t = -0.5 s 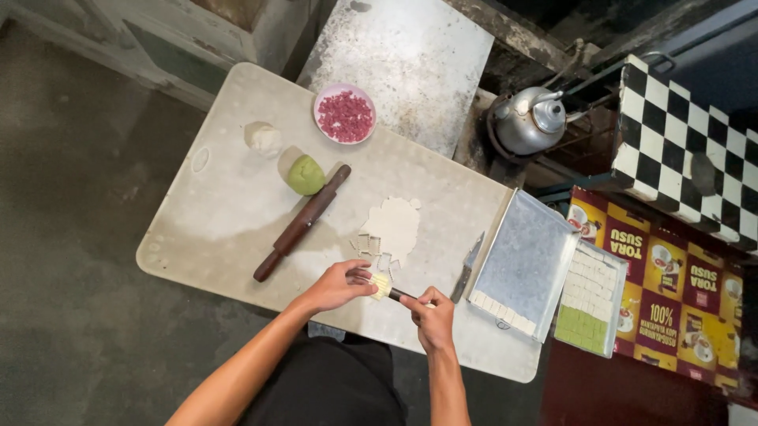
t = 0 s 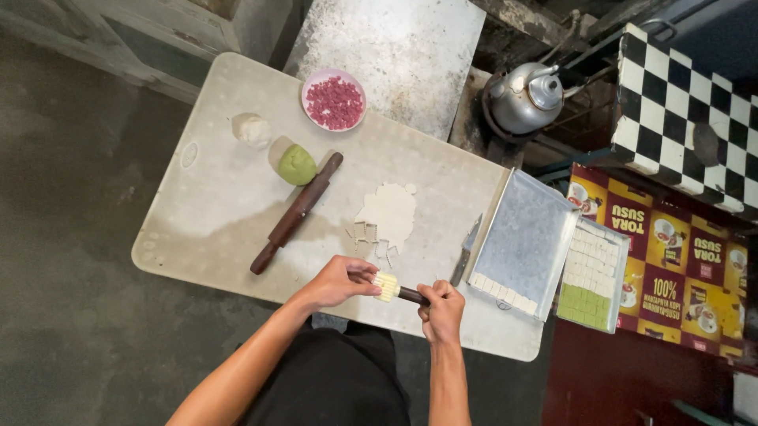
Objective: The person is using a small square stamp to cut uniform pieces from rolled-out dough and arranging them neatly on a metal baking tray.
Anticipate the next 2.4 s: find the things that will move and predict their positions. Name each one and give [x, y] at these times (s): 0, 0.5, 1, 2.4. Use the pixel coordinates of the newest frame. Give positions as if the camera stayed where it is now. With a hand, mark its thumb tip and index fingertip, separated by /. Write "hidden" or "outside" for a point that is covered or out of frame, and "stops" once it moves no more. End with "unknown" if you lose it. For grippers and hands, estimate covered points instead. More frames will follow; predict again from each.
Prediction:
yellow square stamp with dark handle: [399, 291] [412, 298] [431, 302] [461, 304]
small square white dough piece: hidden [388, 287] [387, 277] [508, 301]
left hand: [378, 291]/[378, 274] [385, 287]/[390, 279] [387, 282]/[388, 275] [500, 321]/[489, 304]
right hand: [421, 286]/[442, 303] [434, 294]/[453, 309] [442, 306]/[447, 308] [514, 301]/[511, 296]

